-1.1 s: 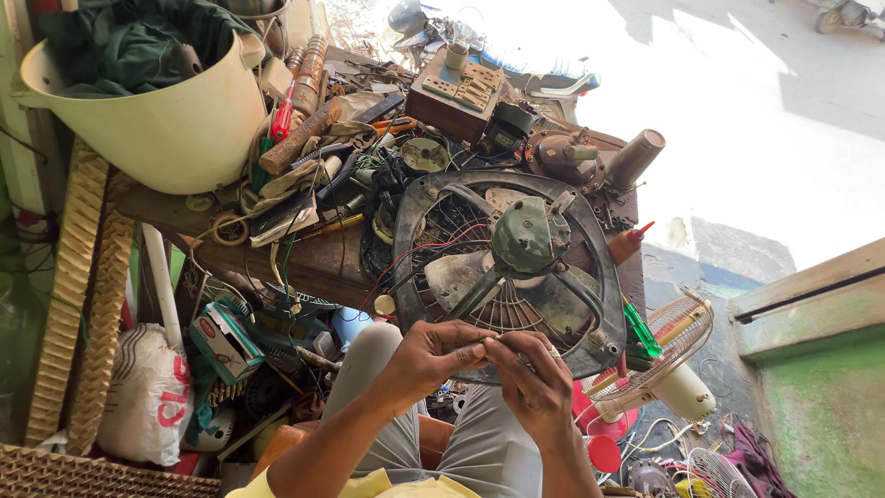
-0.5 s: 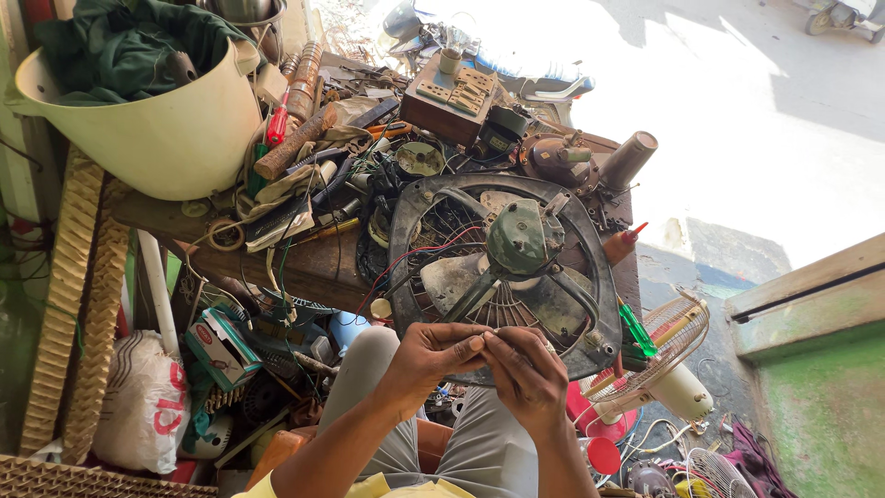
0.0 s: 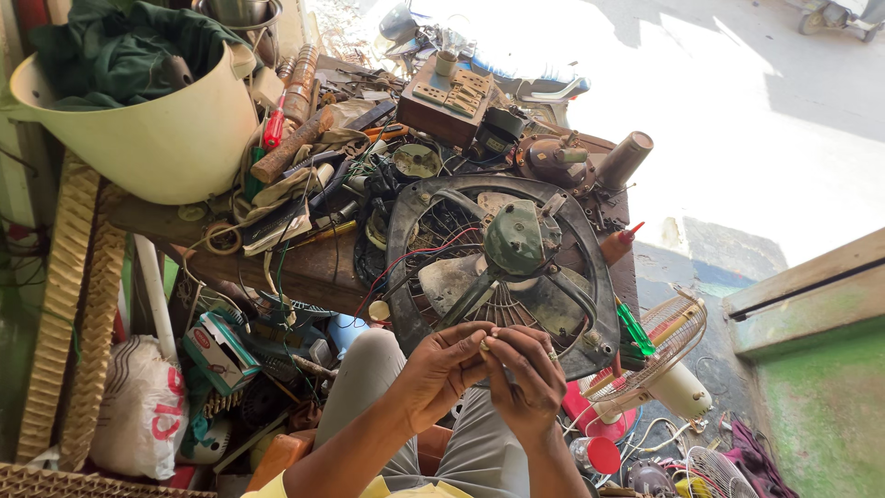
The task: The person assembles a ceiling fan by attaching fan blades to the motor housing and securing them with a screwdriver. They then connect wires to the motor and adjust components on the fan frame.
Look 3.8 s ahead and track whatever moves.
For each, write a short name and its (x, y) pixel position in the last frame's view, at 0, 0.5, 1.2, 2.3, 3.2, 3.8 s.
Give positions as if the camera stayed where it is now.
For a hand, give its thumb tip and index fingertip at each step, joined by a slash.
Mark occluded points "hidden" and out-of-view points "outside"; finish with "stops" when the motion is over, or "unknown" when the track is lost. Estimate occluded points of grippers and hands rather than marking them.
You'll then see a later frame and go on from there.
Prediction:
left hand: (474, 332)/(492, 329) (465, 337)/(474, 319) (458, 237)/(463, 208) (486, 215)/(521, 192) (483, 238)/(470, 231) (492, 240)/(483, 209)
right hand: (485, 347)/(492, 340) (472, 350)/(482, 340) (544, 262)/(547, 253) (520, 202)/(528, 194) stops

